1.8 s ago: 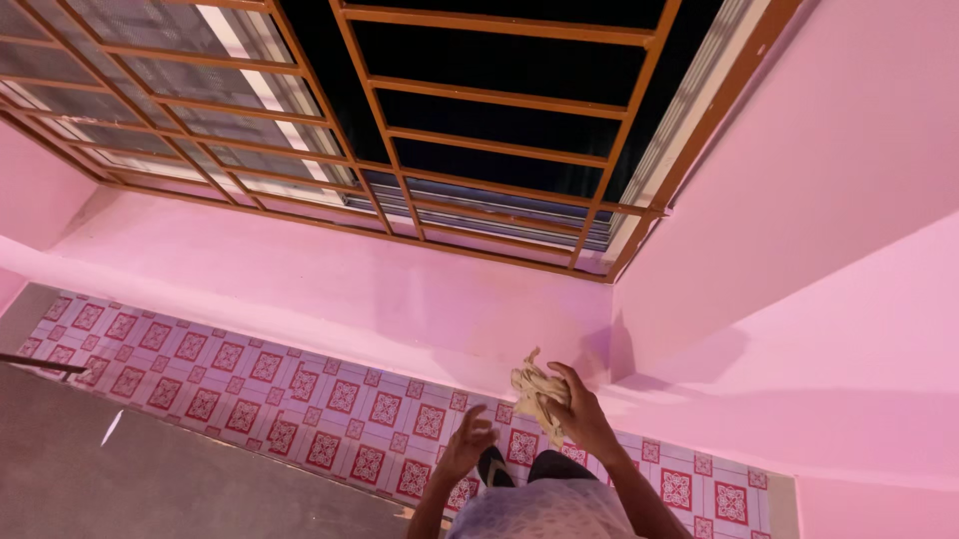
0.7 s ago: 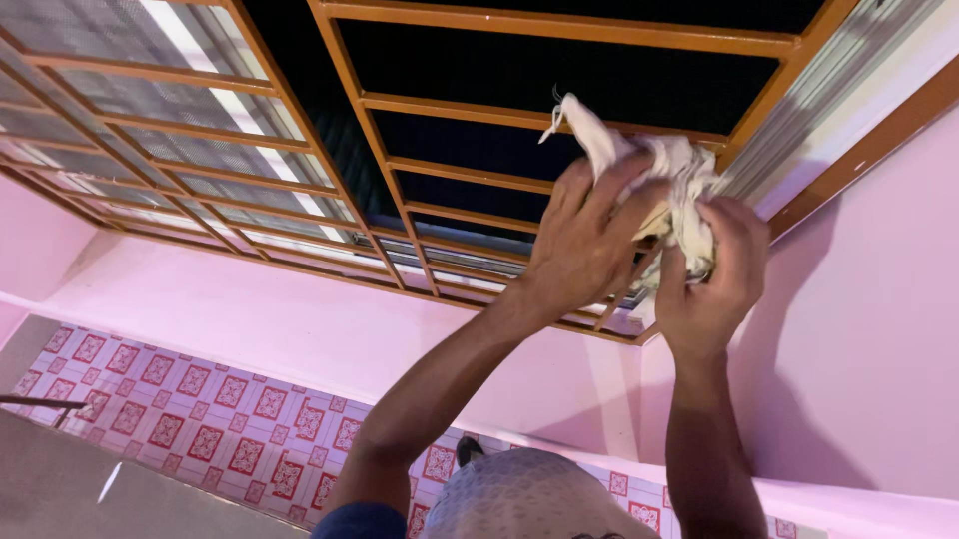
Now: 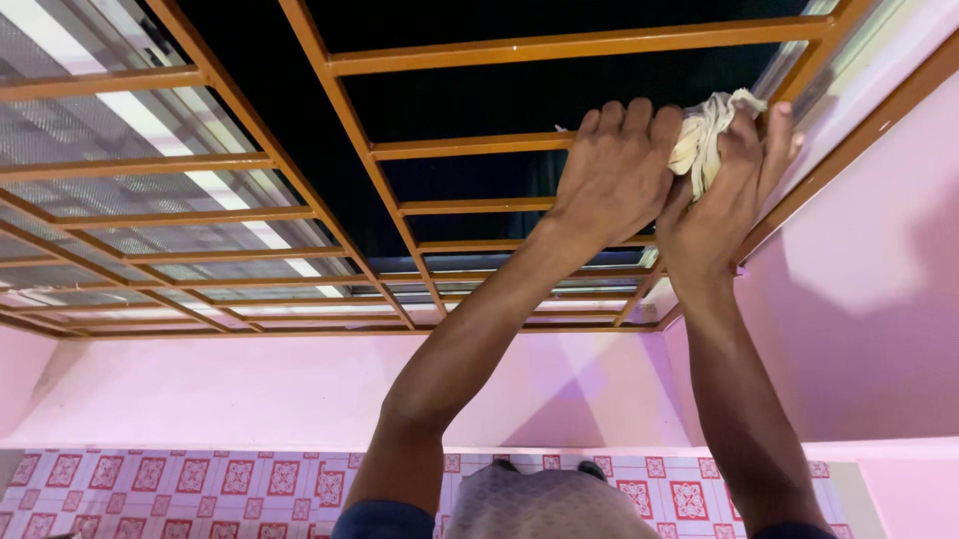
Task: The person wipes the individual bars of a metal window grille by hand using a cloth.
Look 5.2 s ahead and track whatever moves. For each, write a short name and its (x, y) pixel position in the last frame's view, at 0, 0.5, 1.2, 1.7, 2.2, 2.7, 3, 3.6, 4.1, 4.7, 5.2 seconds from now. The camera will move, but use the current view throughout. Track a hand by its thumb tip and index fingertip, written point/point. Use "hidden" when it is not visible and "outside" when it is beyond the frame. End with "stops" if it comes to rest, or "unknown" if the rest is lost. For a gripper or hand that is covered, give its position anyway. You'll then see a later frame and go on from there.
off-white cleaning cloth: (698, 141) (690, 141) (709, 161) (719, 142) (724, 150) (750, 155) (784, 146) (753, 131) (755, 49) (642, 45) (481, 66)
left hand: (672, 167)/(662, 127) (661, 166)/(655, 128) (681, 177)/(678, 132) (697, 162)/(696, 106) (699, 165)/(700, 107) (714, 171)/(725, 105) (756, 181)/(772, 105) (766, 181)/(803, 123) (802, 156)/(809, 46) (674, 77)/(617, 21) (490, 81)/(459, 63)
right hand: (695, 162)/(719, 131) (678, 137)/(702, 144) (709, 157)/(731, 142) (729, 158)/(736, 130) (737, 172)/(744, 153) (777, 167)/(805, 170) (821, 132)/(834, 146) (740, 174)/(753, 142) (745, 130)/(787, 71) (607, 62)/(651, 9) (500, 91)/(504, 45)

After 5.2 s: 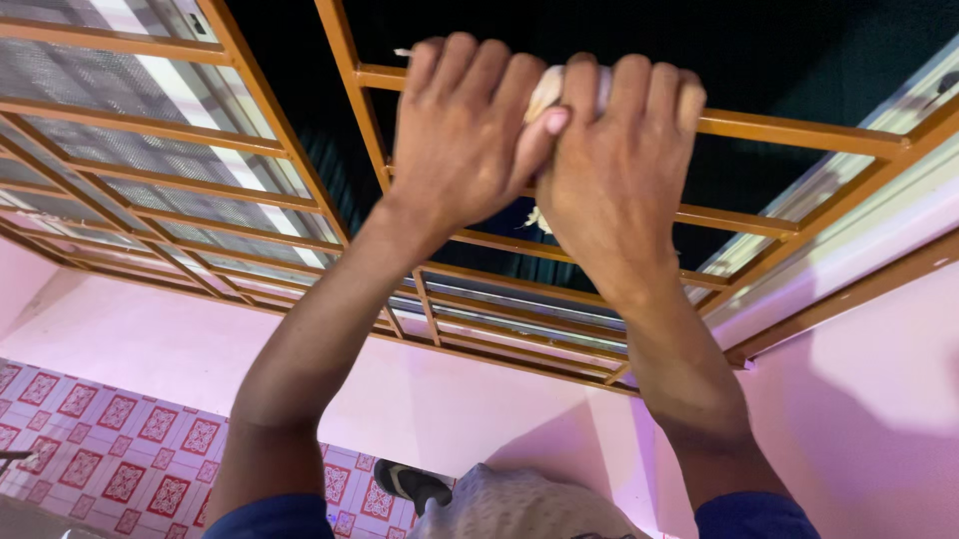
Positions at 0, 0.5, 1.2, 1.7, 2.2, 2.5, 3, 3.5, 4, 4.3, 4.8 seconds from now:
off-white cleaning cloth: (551, 93) (426, 97) (400, 113) (719, 153) (842, 137) (862, 200) (723, 153) (442, 116) (423, 142) (564, 179) (864, 231)
left hand: (558, 111)/(528, 84) (426, 101)/(420, 63) (409, 108)/(384, 66) (679, 165)/(696, 72) (859, 212)/(884, 104) (872, 204)/(873, 124) (701, 176)/(682, 123) (436, 126)/(431, 45) (414, 145)/(416, 98) (594, 187)/(572, 106) (828, 257)/(901, 122)
right hand: (566, 124)/(583, 75) (437, 104)/(466, 81) (419, 134)/(409, 79) (685, 208)/(685, 170) (815, 231)/(866, 202) (807, 199)/(847, 169) (698, 152)/(753, 109) (460, 135)/(446, 40) (451, 134)/(457, 99) (578, 168)/(586, 134) (835, 193)/(886, 186)

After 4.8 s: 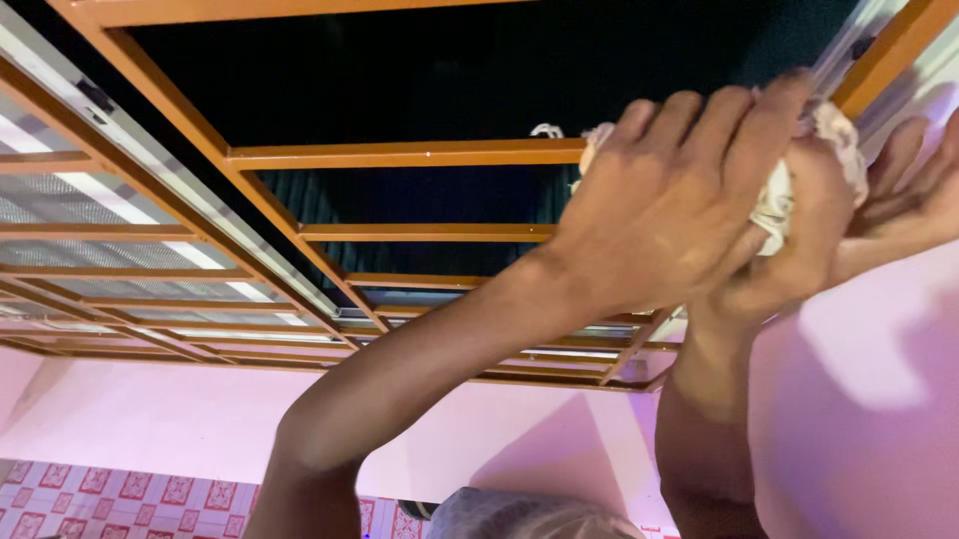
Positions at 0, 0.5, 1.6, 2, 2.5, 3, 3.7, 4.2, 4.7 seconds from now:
off-white cleaning cloth: (779, 187) (835, 190) (678, 224) (653, 238) (425, 261) (425, 278) (462, 281) (556, 280) (692, 263)
left hand: (756, 220)/(786, 66) (802, 197)/(799, 93) (717, 293)/(757, 235) (639, 278)/(661, 211) (447, 278)/(427, 219) (446, 288)/(422, 234) (471, 286)/(456, 223) (586, 292)/(584, 226) (710, 271)/(725, 221)
right hand: (741, 152)/(791, 136) (773, 193)/(815, 164) (691, 289)/(745, 275) (608, 271)/(657, 253) (434, 264)/(433, 243) (426, 272)/(431, 266) (458, 270)/(465, 250) (581, 270)/(597, 261) (693, 263)/(738, 238)

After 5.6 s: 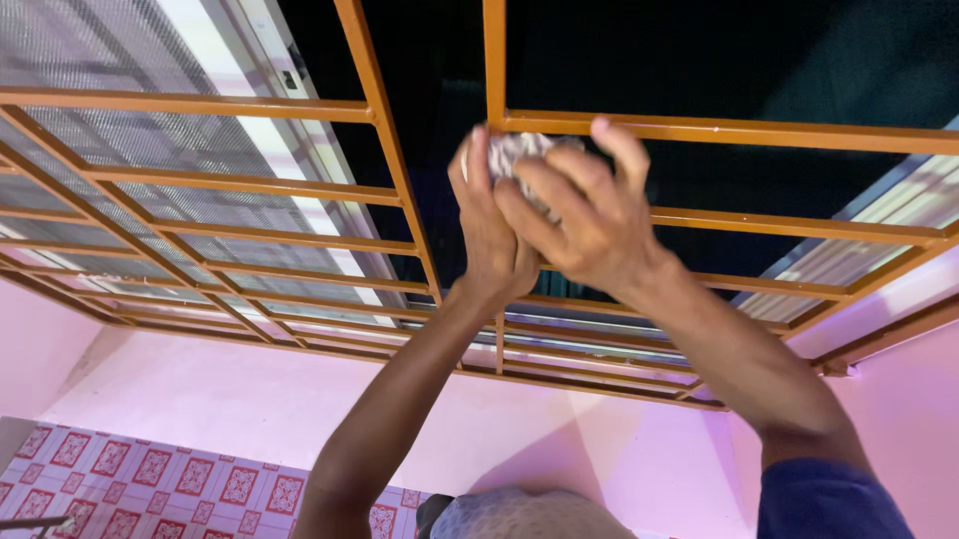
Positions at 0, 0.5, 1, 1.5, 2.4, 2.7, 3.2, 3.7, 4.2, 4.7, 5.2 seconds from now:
off-white cleaning cloth: (518, 162) (729, 143) outside outside (611, 217) (568, 217) (533, 276) (513, 237) (518, 266) (662, 298) (846, 326)
left hand: (534, 192)/(483, 131) (765, 180)/(784, 75) outside outside (636, 248)/(644, 227) (560, 229)/(570, 198) (525, 299)/(506, 257) (522, 262)/(505, 186) (533, 289)/(488, 232) (687, 345)/(675, 273) (828, 371)/(863, 294)
right hand: (522, 190)/(505, 186) (750, 143)/(768, 130) outside outside (631, 254)/(639, 240) (576, 254)/(588, 214) (518, 314)/(505, 304) (533, 254)/(520, 247) (535, 294)/(539, 285) (664, 342)/(677, 346) (829, 350)/(841, 357)

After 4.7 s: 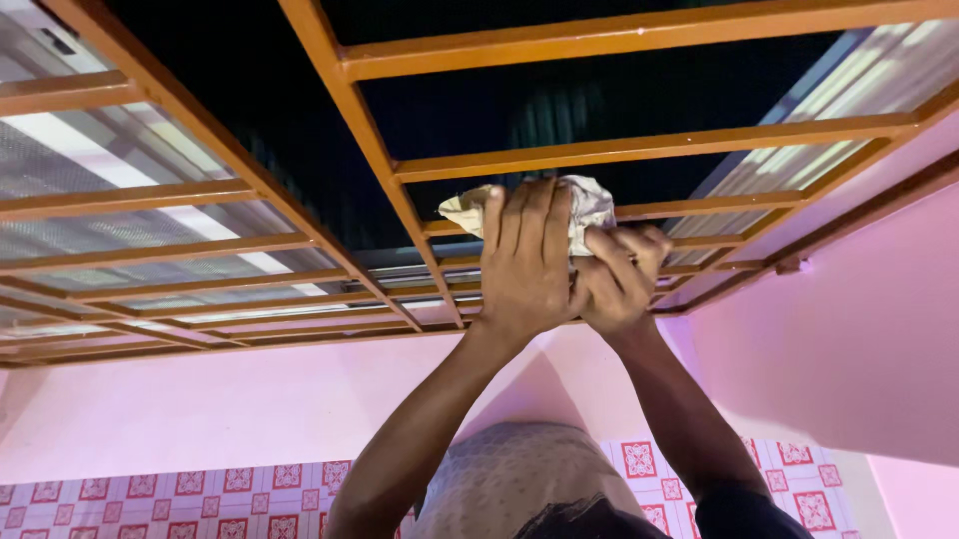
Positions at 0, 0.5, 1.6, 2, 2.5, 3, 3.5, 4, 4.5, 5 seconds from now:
off-white cleaning cloth: (557, 213) (732, 200) (938, 124) (895, 170) (867, 209) (655, 235) (459, 242) (444, 186) (456, 174) (446, 180)
left hand: (590, 254)/(560, 183) (722, 247)/(738, 164) outside/(941, 109) (893, 184)/(853, 155) (832, 208)/(833, 171) (653, 255)/(640, 197) (467, 252)/(454, 221) (415, 185)/(422, 147) (457, 158)/(460, 127) (443, 161)/(448, 129)
right hand: (571, 256)/(582, 257) (724, 228)/(733, 231) outside (919, 170)/(897, 147) (800, 206)/(882, 188) (643, 226)/(668, 197) (481, 227)/(480, 204) (454, 199)/(457, 162) (460, 195)/(459, 162) (448, 205)/(449, 169)

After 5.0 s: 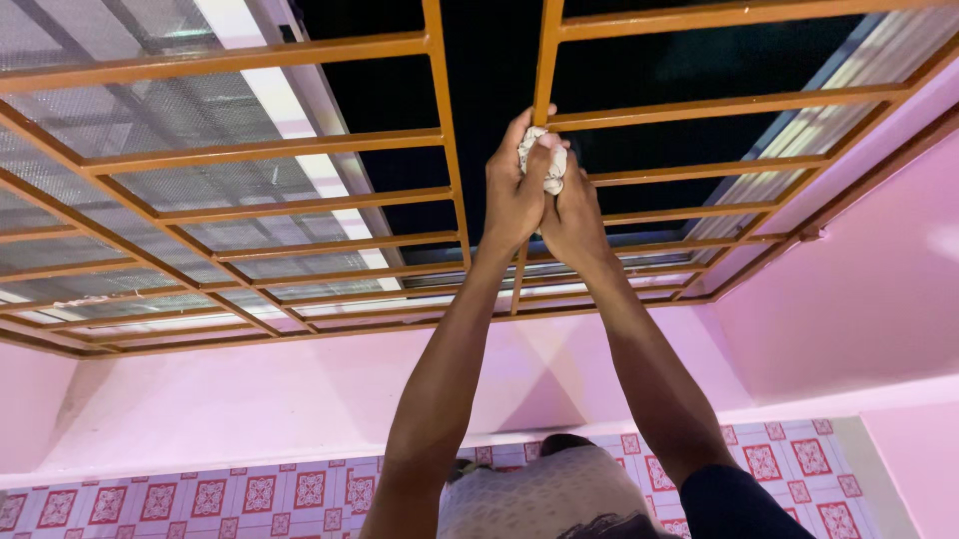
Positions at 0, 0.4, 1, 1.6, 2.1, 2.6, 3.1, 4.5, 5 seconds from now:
off-white cleaning cloth: (542, 159) (517, 200) (758, 189) (910, 138) (721, 204) (758, 210) (809, 163) (801, 172) (781, 193)
left hand: (548, 138)/(550, 109) (507, 183)/(504, 152) (748, 155)/(722, 143) (874, 143)/(859, 129) (838, 184)/(844, 134) (778, 234)/(763, 193) (784, 172)/(757, 142) (798, 177)/(785, 177) (781, 207)/(774, 184)
right hand: (539, 184)/(543, 149) (540, 220)/(539, 200) (771, 215)/(783, 163) (940, 148)/(943, 100) (846, 179)/(802, 171) (800, 213)/(785, 192) (875, 143)/(863, 120) (884, 134)/(823, 125) (833, 160)/(781, 165)

